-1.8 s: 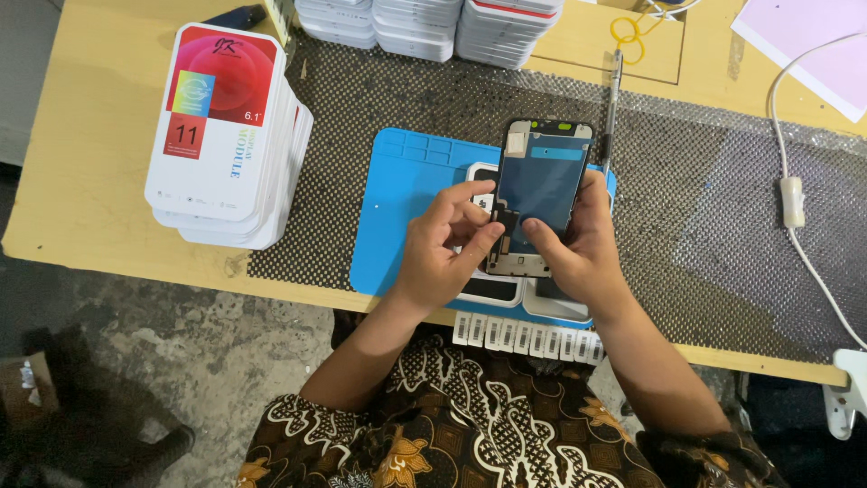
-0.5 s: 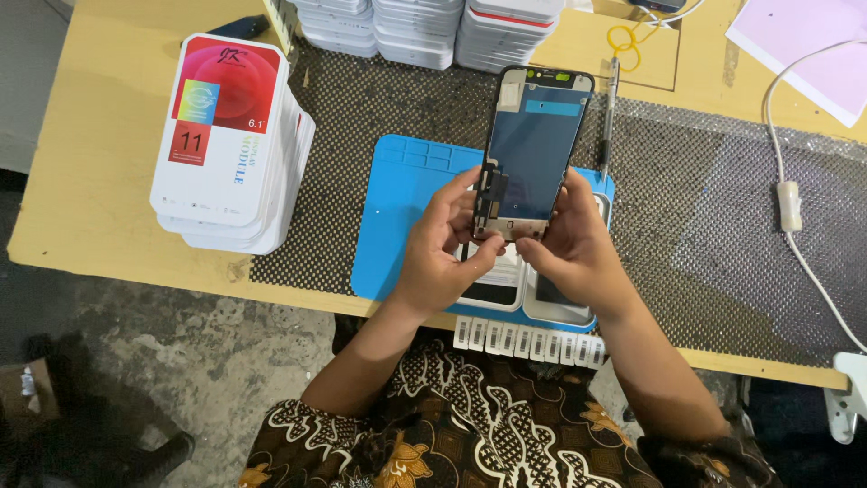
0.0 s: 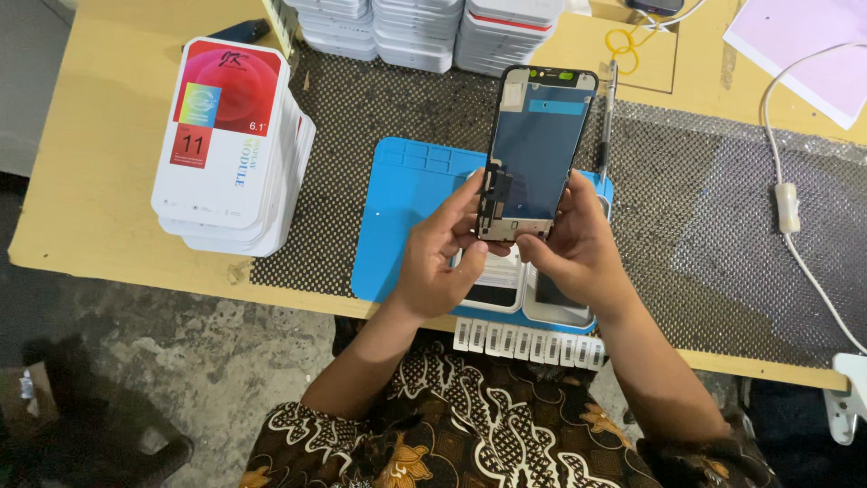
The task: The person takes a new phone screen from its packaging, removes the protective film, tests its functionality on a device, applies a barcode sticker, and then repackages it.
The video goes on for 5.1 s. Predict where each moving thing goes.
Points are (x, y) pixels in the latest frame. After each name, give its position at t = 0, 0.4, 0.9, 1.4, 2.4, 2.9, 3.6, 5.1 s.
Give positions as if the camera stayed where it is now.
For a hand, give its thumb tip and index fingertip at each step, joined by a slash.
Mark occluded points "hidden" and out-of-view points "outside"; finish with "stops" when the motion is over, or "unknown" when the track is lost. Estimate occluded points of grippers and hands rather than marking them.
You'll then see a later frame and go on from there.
phone screen assembly: (535, 156) (536, 157) (530, 159) (531, 163) (514, 205) (512, 222) (514, 249) (505, 274)
left hand: (487, 252)/(484, 182) (481, 250)/(480, 188) (473, 237)/(479, 190) (475, 235)/(486, 196) (468, 237)/(486, 233) (470, 247)/(483, 247) (477, 241)/(481, 270) (475, 239)/(497, 213)
right hand: (523, 244)/(545, 171) (546, 260)/(533, 190) (535, 257)/(523, 193) (545, 244)/(522, 206) (560, 241)/(541, 250) (561, 239)/(549, 259) (554, 238)/(546, 260) (543, 240)/(526, 210)

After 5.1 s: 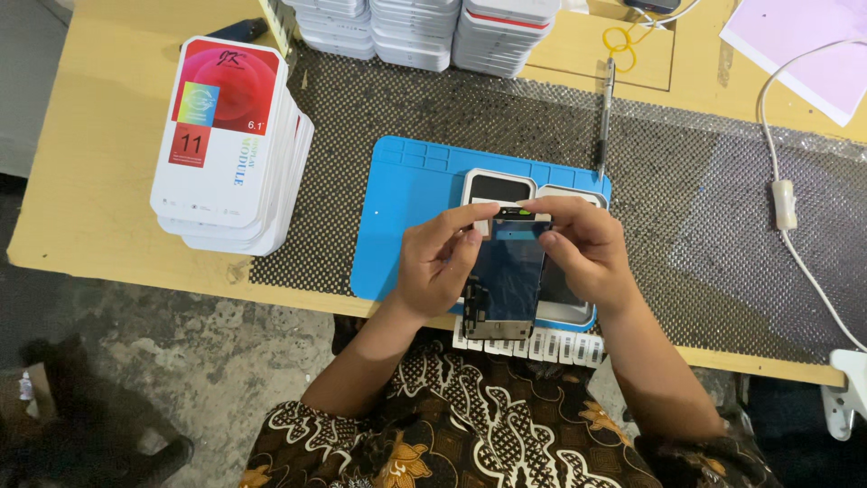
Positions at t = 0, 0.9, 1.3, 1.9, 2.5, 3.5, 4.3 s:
phone screen assembly: (505, 274) (554, 204) (580, 183) (543, 190) (552, 198) (523, 151) (537, 218)
left hand: (475, 239)/(497, 213) (482, 251)/(484, 192) (496, 255)/(521, 225) (510, 249)/(515, 243) (519, 266)/(526, 273) (450, 218)/(445, 213) (480, 251)/(479, 230)
right hand: (543, 239)/(526, 210) (599, 207)/(645, 138) (621, 194)/(674, 132) (598, 192)/(602, 138) (604, 201)/(606, 126) (584, 218)/(615, 125) (620, 223)/(650, 200)

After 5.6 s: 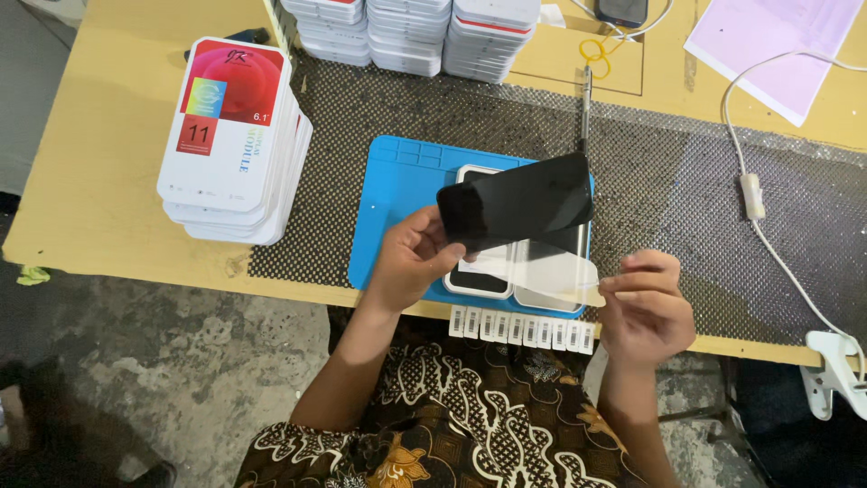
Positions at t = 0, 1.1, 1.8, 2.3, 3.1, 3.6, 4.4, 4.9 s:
phone screen assembly: (516, 202) (523, 227) (524, 233) stops
clear protective film: (526, 268) (517, 284) stops
left hand: (467, 259)/(464, 222) (468, 272)/(461, 222) (465, 272)/(458, 222) (457, 274)/(455, 226) stops
right hand: (594, 296)/(619, 310) (586, 303)/(613, 306) (585, 315)/(613, 321) (583, 324)/(610, 333) (585, 317)/(609, 322) (590, 313)/(614, 317) (597, 307)/(619, 313) (597, 307)/(622, 314)

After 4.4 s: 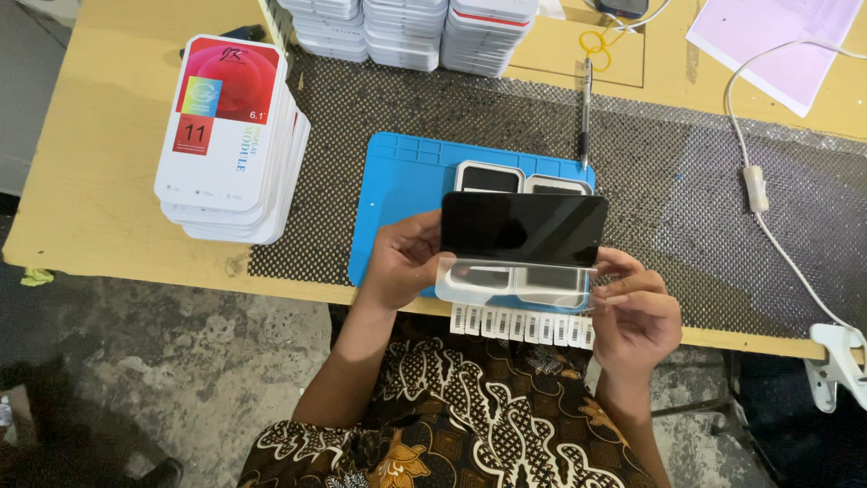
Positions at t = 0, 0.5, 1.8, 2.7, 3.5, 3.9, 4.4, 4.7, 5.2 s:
phone screen assembly: (523, 228) (524, 230) (530, 244) (535, 266) (523, 263) (532, 245) (542, 240) (537, 244) (530, 249)
clear protective film: (513, 283) (513, 285) (531, 249) (530, 267) (526, 253) (540, 218) (551, 203) (547, 212) (540, 259)
left hand: (460, 267)/(456, 217) (457, 265)/(451, 220) (462, 270)/(467, 228) (469, 281)/(483, 242) (461, 246)/(473, 257) (471, 216)/(440, 250) (474, 201)/(450, 236) (470, 213)/(465, 248) (468, 218)/(452, 256)
right hand: (596, 304)/(618, 310) (596, 304)/(621, 310) (623, 275)/(641, 273) (603, 293)/(603, 299) (609, 268)/(606, 274) (639, 231)/(637, 234) (660, 211)/(660, 213) (664, 215)/(657, 222) (646, 290)/(638, 287)

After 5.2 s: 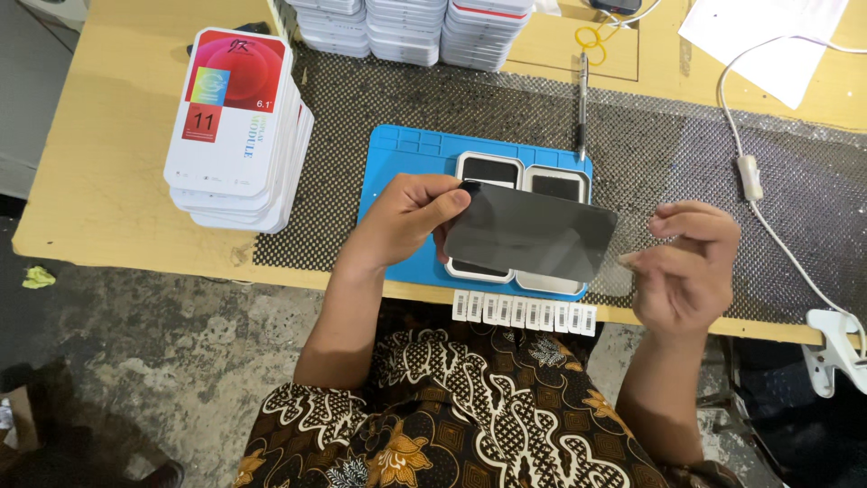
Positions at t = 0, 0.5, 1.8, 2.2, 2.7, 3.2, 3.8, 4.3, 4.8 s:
phone screen assembly: (530, 230) (538, 219) (538, 184) (542, 209) (519, 219) (507, 223) (504, 240) (493, 243) (486, 246)
clear protective film: (539, 240) (538, 219) hidden hidden hidden hidden hidden hidden hidden
left hand: (469, 201)/(454, 239) (476, 222)/(493, 225) (505, 258)/(497, 225) (510, 274)/(505, 241) (498, 224)/(514, 220) (507, 228)/(512, 199) (477, 216)/(514, 189) (498, 222)/(502, 174) (481, 195)/(511, 179)
right hand: (643, 268)/(635, 267) (620, 287)/(624, 259) (541, 262)/(547, 218) (531, 278)/(539, 249) (515, 289)/(521, 261) (509, 295)/(513, 262) (509, 306)/(509, 284) (507, 307)/(503, 280) (502, 311)/(499, 280)

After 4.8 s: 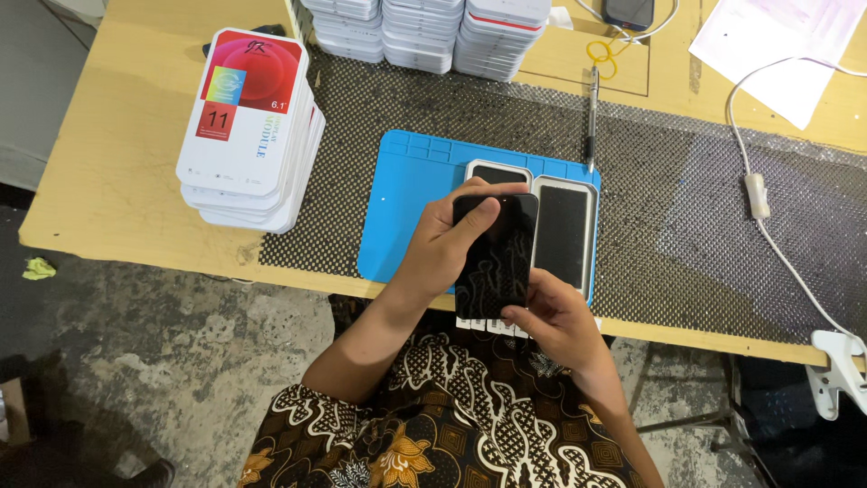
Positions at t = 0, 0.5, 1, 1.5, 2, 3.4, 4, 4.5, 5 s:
phone screen assembly: (494, 256) (497, 258) (497, 256) (496, 253) (495, 251) (513, 242) (517, 253) stops
left hand: (494, 205)/(524, 190) (473, 196)/(522, 181) (490, 215)/(520, 187) (451, 208)/(504, 188) (456, 199)/(505, 183) (498, 281)/(509, 224) (508, 304)/(526, 234) stops
right hand: (507, 321)/(506, 290) (513, 323)/(511, 289) (513, 320)/(511, 287) (513, 319)/(510, 284) (511, 318)/(509, 281) (560, 278)/(554, 266) (586, 232)/(576, 226) (580, 229)/(575, 224) (578, 228)/(572, 224)

